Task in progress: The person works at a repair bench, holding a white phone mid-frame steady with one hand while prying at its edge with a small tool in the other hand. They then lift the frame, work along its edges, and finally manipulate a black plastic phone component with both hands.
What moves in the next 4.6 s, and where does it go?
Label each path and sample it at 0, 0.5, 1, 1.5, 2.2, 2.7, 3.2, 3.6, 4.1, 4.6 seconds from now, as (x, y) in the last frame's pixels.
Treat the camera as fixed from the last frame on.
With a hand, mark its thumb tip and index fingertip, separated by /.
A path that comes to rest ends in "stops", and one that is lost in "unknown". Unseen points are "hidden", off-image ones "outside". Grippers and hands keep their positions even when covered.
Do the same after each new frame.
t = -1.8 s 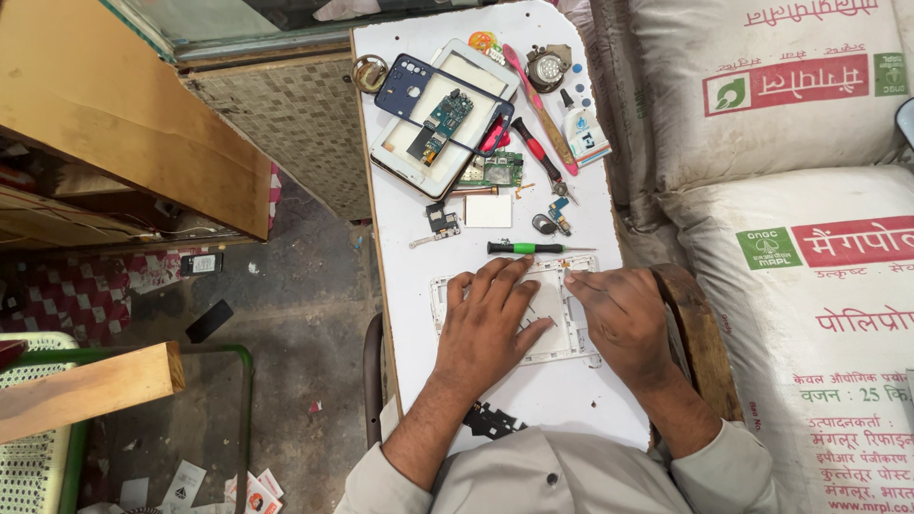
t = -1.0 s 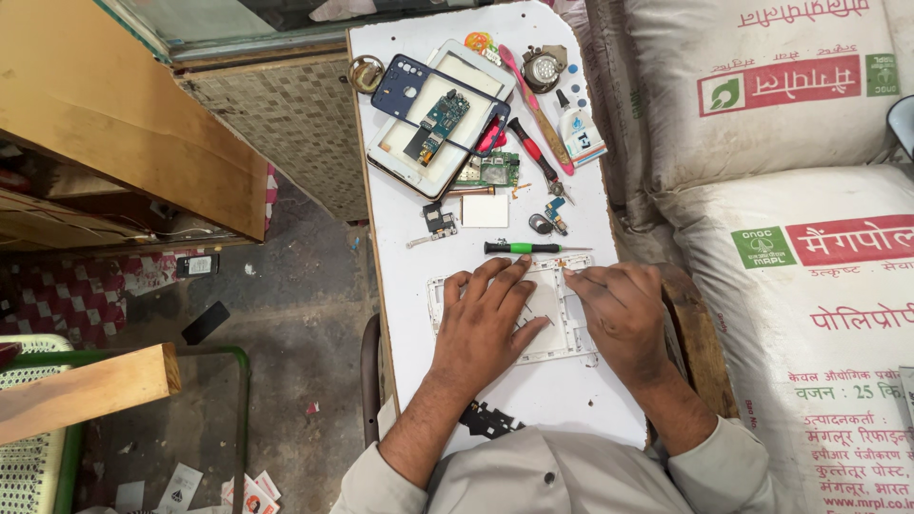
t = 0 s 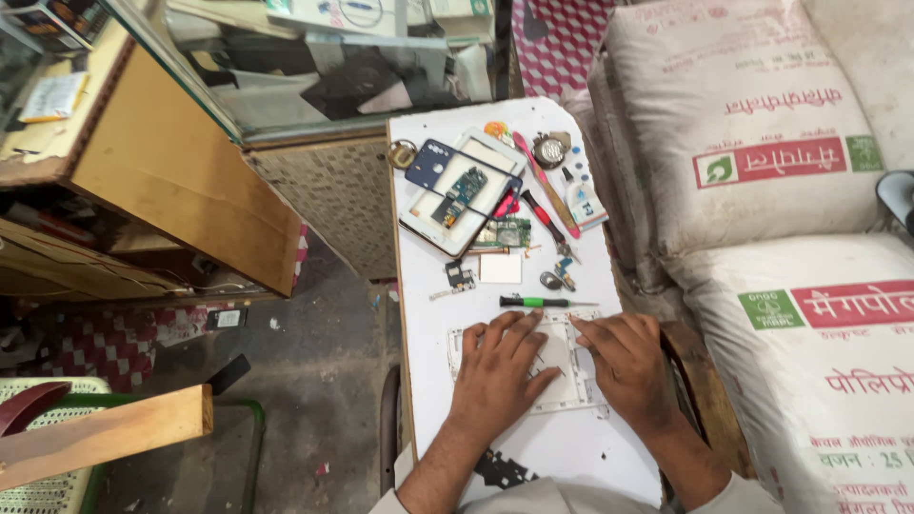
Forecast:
small metal pry tool: hidden hidden hidden hidden hidden hidden (589, 326) (598, 329) (614, 342) (619, 339)
left hand: (554, 377)/(541, 340) (552, 375)/(539, 340) (553, 376)/(540, 340) (551, 375)/(539, 340) (550, 374)/(537, 339) (550, 376)/(536, 327) (544, 368)/(529, 319) (517, 341)/(509, 316) (527, 351)/(520, 328) (535, 365)/(527, 341)
right hand: (590, 347)/(574, 320) (594, 351)/(572, 328) (591, 351)/(567, 332) (583, 348)/(563, 327) (584, 338)/(574, 316) (586, 340)/(579, 326) (588, 335)/(582, 318) (595, 330)/(591, 314) (600, 327)/(598, 321) (613, 328)/(606, 322)

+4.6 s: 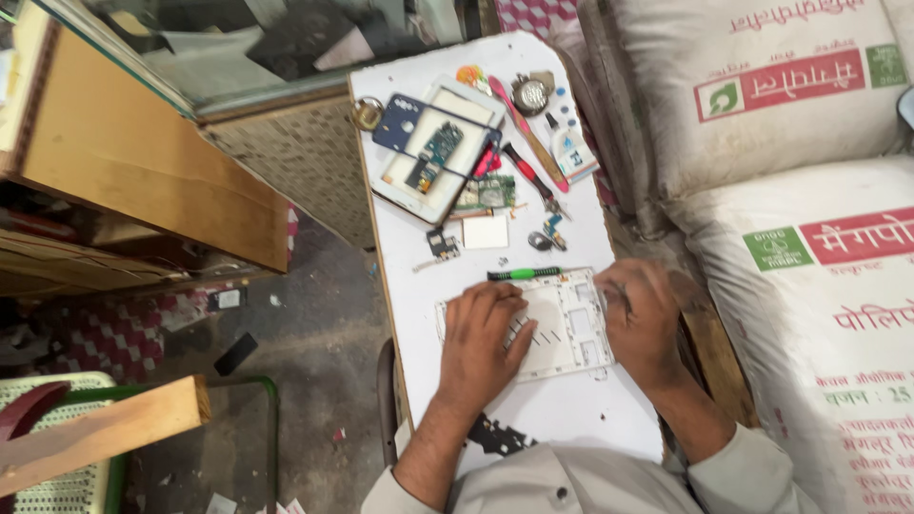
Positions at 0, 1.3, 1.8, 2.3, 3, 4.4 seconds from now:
small metal pry tool: (617, 296) (584, 288) (584, 289) (584, 290) (582, 298) (607, 291)
right hand: (611, 284)/(603, 279) (578, 290)/(574, 270) (576, 289)/(571, 270) (576, 292)/(571, 274) (562, 293)/(561, 278) (591, 283)/(591, 273)

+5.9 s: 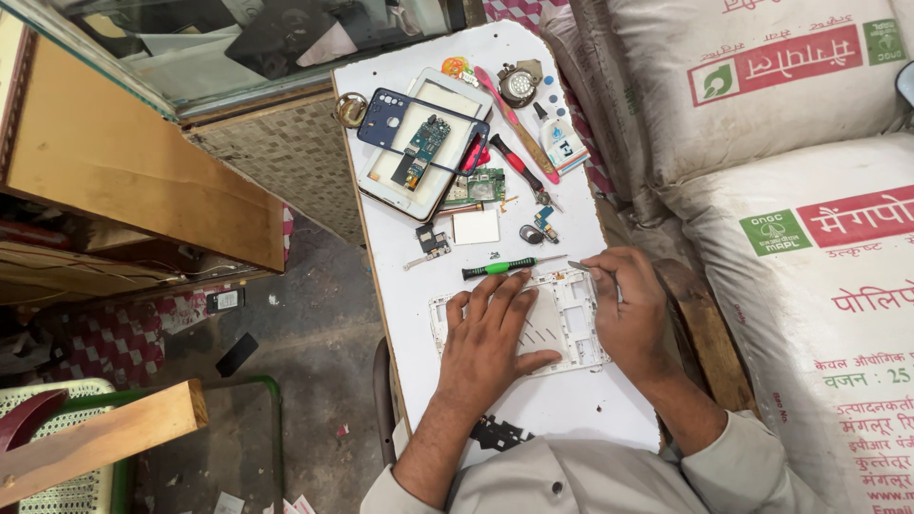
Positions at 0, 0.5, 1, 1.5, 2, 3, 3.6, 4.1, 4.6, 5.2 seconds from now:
green and black screwdriver: (506, 267) (506, 267) (506, 267) (506, 267) (506, 267) (504, 275) (533, 171) (520, 183) stops
small metal pry tool: (588, 270) (588, 272) (584, 268) (581, 267) (579, 267) hidden hidden (567, 236) (585, 240) (595, 247)
left hand: (557, 359)/(528, 293) (558, 366)/(531, 303) (559, 364)/(530, 301) (548, 349)/(525, 295) (543, 343)/(526, 298) (544, 344)/(528, 304) (545, 343)/(529, 305) (544, 342)/(529, 306) (545, 342)/(529, 305) (565, 368)/(528, 300)
right hand: (595, 269)/(589, 262) (594, 268)/(592, 264) (593, 269)/(587, 264) (590, 270)/(583, 258) (592, 272)/(579, 256) (560, 270)/(562, 264) (571, 208)/(580, 207) (548, 228)/(561, 227) (561, 220)/(561, 207) (602, 276)/(588, 247)

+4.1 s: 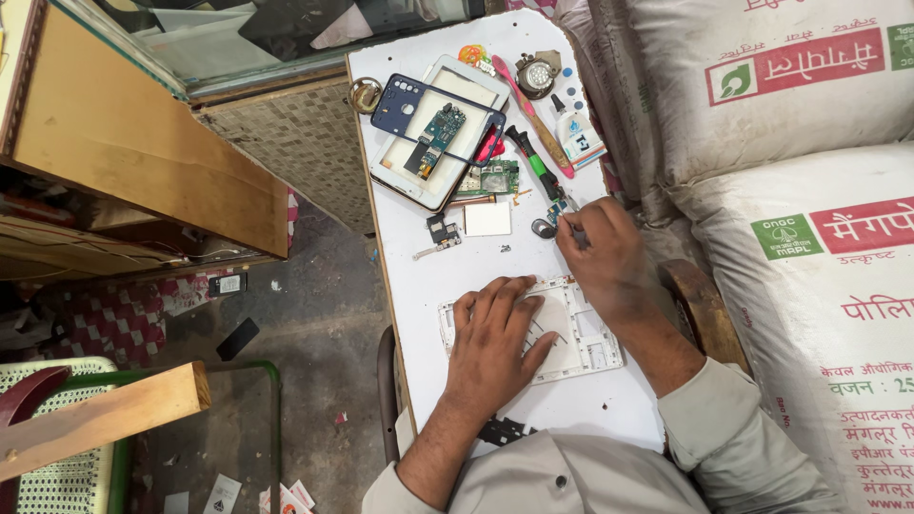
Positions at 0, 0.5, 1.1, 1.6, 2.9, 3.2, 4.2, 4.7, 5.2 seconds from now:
white phone mid-frame: (531, 331) (531, 332) (530, 330) (528, 341) (524, 330) (519, 331) (516, 349) stops
small metal pry tool: (578, 233) (596, 237) (606, 244) (594, 254) (607, 271) (601, 272) (599, 276) (593, 281) (591, 282)
left hand: (550, 338)/(536, 301) (551, 338)/(536, 300) (570, 365)/(536, 295) (563, 359)/(538, 274) (530, 337)/(542, 325) (537, 336)/(530, 330) (552, 343)/(541, 324) (551, 342)/(540, 329) (526, 342)/(545, 333)
right hand: (559, 224)/(572, 223) (572, 216)/(573, 202) (611, 274)/(599, 244) (603, 268)/(595, 242) (624, 280)/(609, 265) (621, 279)/(607, 264) (619, 282)/(603, 269) (614, 285)/(598, 275) (615, 287)/(597, 279)

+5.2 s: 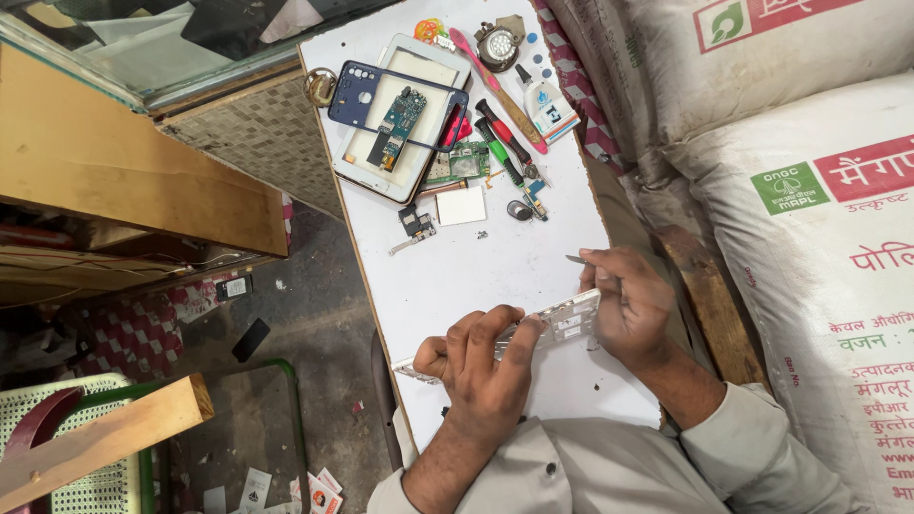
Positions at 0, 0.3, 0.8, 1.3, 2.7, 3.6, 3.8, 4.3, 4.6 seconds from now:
white phone mid-frame: (503, 340) (504, 336) (502, 334) (502, 335) (505, 372) (521, 331) (515, 321) stops
small metal pry tool: (578, 260) (579, 260) (577, 267) (578, 273) (591, 335) (595, 268) (596, 254) (582, 232) (583, 225)
left hand: (515, 328)/(532, 319) (535, 322)/(529, 312) (532, 322)/(554, 294) (566, 326)/(563, 297) (541, 370)/(576, 365) (566, 350)/(555, 320) (497, 345)/(472, 320) (487, 438)/(467, 407) (478, 447)/(463, 414)
right hand: (603, 263)/(584, 256) (604, 264)/(587, 255) (609, 275)/(589, 258) (610, 277)/(591, 266) (589, 346)/(609, 326) (638, 292)/(624, 277) (623, 263)/(608, 251) (614, 250)/(589, 229) (609, 238)/(587, 220)

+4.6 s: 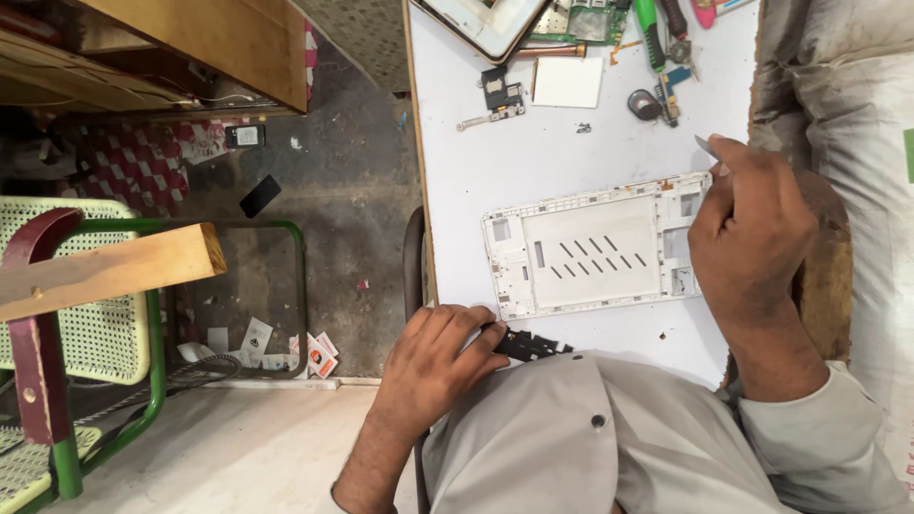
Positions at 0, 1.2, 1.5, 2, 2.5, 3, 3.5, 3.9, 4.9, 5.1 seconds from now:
small metal pry tool: (707, 147) (691, 250) (675, 243) (669, 259) (660, 259) (645, 233) (645, 234) (644, 233) (649, 234) (673, 227)
black plastic phone component: (523, 344) (636, 178) (633, 180) (637, 194) (639, 194) (638, 198) (641, 197) (638, 197) (632, 199) (629, 202)
left hand: (505, 365)/(498, 330) (573, 208)/(596, 179) (564, 201)/(590, 164) (564, 206)/(591, 171) (566, 212)/(590, 175) (572, 214)/(591, 178) (574, 216)/(600, 184) (576, 213)/(602, 180) (569, 213)/(589, 185) (576, 219)/(588, 186)
right hand: (734, 171)/(719, 142) (664, 229)/(668, 212) (649, 224)/(649, 193) (656, 228)/(642, 201) (649, 233)/(638, 210) (637, 235)/(648, 223) (636, 237)/(645, 225) (634, 238)/(641, 228) (651, 228)/(652, 214) (664, 221)/(666, 207)

